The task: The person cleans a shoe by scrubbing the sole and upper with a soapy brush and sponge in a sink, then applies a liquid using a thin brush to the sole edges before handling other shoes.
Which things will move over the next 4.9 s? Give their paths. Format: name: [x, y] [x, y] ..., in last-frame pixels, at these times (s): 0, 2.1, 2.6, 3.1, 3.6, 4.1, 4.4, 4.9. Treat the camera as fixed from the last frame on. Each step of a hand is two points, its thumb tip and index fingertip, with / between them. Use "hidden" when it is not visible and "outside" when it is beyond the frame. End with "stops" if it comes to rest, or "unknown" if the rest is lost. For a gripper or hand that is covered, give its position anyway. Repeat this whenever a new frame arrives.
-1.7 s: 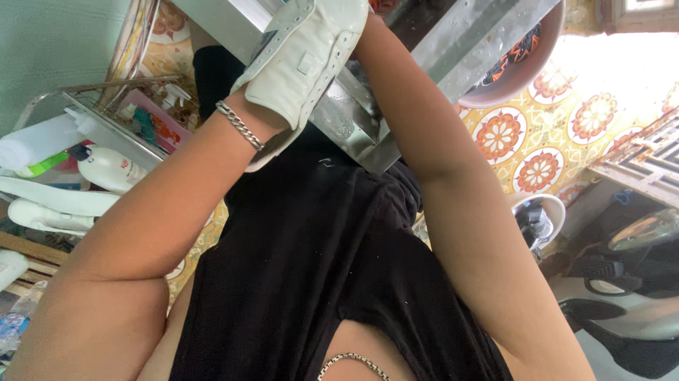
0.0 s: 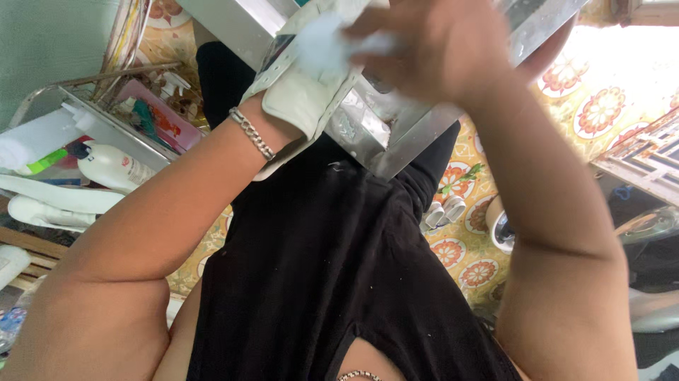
white sneaker with red heel: [302, 79] [315, 75] [321, 77] [328, 65] hidden hidden hidden hidden
pale blue scrub brush: hidden [417, 22] [412, 35] [348, 90] [403, 40] [433, 36] [438, 34] [370, 88]
left hand: [355, 74]/[365, 56] [348, 77]/[355, 55] [358, 43]/[381, 37] [353, 31]/[376, 31] unknown

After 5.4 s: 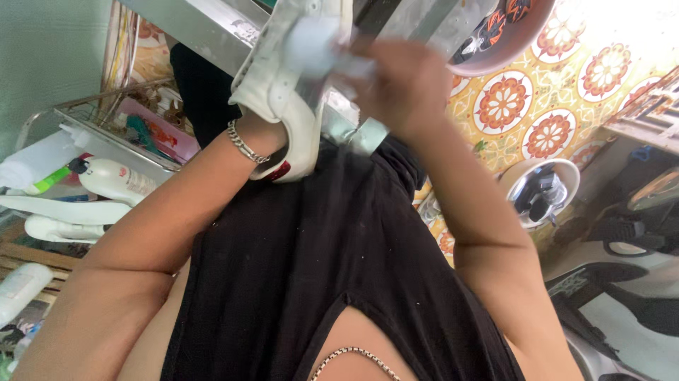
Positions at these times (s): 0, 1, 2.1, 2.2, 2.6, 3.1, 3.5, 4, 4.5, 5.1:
pale blue scrub brush: [325, 51] [320, 61] [319, 59] [318, 69] [318, 108] [400, 57] [358, 115] [399, 79] [389, 121] [352, 101]
right hand: [335, 91]/[337, 61] [336, 95]/[340, 66] [333, 105]/[329, 80] unknown

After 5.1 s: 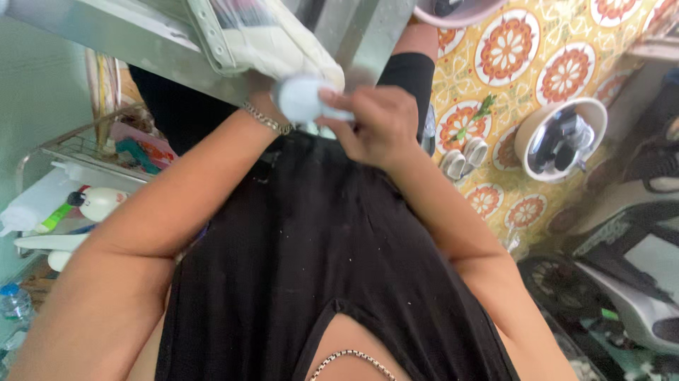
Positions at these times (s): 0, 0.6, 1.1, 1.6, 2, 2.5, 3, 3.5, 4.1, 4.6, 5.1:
white sneaker with red heel: hidden [234, 39] [238, 30] outside outside outside outside outside [276, 23] [282, 54] [281, 65]
pale blue scrub brush: [310, 101] outside outside outside outside outside [301, 50] outside [281, 63] [333, 5] [332, 21]
right hand: [330, 115]/[338, 92] [308, 0]/outside [318, 1]/outside [363, 44]/[377, 2] [367, 40]/outside [355, 56]/[375, 17] [329, 75]/[338, 36] [336, 7]/outside [311, 74]/[312, 41] [334, 60]/[334, 28] [326, 53]/[332, 21]

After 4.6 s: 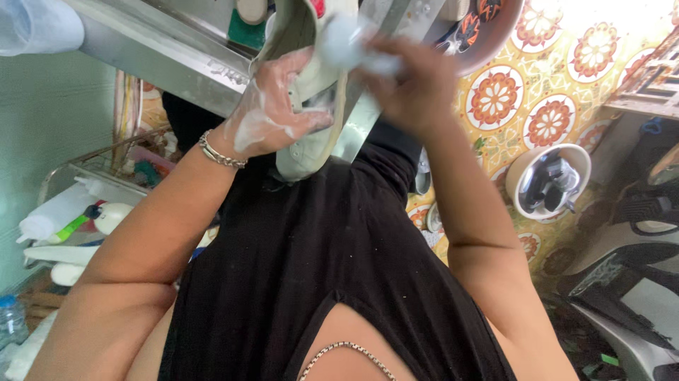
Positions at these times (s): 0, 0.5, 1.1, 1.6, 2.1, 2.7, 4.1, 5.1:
white sneaker with red heel: [310, 85] [308, 94] [303, 100] [312, 97] [308, 101] [316, 107] [235, 31] [334, 55]
pale blue scrub brush: [355, 48] [353, 60] [354, 57] [417, 38] [366, 72] [406, 72] [309, 41] [361, 42]
left hand: [329, 121]/[315, 63] [322, 125]/[325, 85] [316, 129]/[318, 97] [314, 105]/[318, 69] [295, 85]/[308, 72] [296, 145]/[290, 153] [159, 6]/outside [318, 5]/[332, 14]
right hand: [353, 91]/[356, 65] [347, 85]/[354, 60] [343, 85]/[348, 56] [410, 42]/[420, 27] [368, 91]/[367, 77] [383, 90]/[382, 60] [316, 53]/[318, 37] [378, 53]/[383, 42]

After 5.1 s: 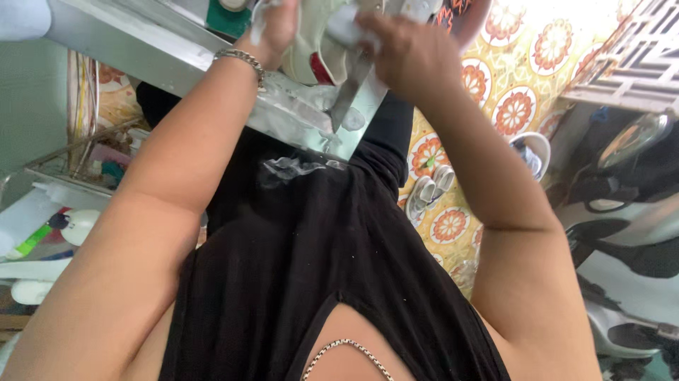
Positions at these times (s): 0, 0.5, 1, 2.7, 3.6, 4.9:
white sneaker with red heel: [316, 40] [316, 40] [328, 39] [332, 30] [213, 9] outside
pale blue scrub brush: [348, 26] [360, 14] hidden [344, 57] outside outside

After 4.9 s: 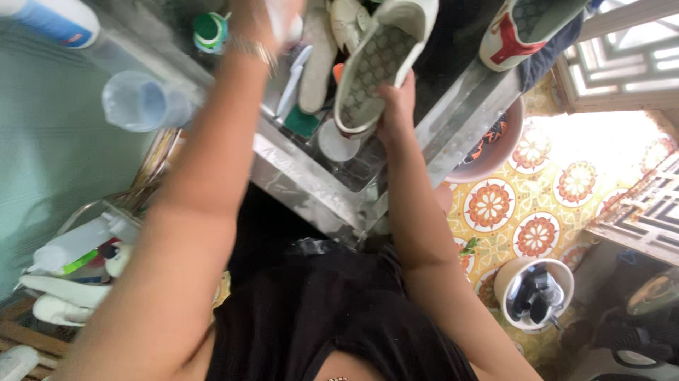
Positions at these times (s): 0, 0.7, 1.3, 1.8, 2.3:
white sneaker with red heel: [380, 61] [352, 57] [340, 55] [339, 51] [345, 53]
right hand: [378, 91]/[376, 56] [348, 92]/[373, 57] [342, 79]/[335, 51] [327, 78]/[353, 18] [339, 28]/[352, 8]

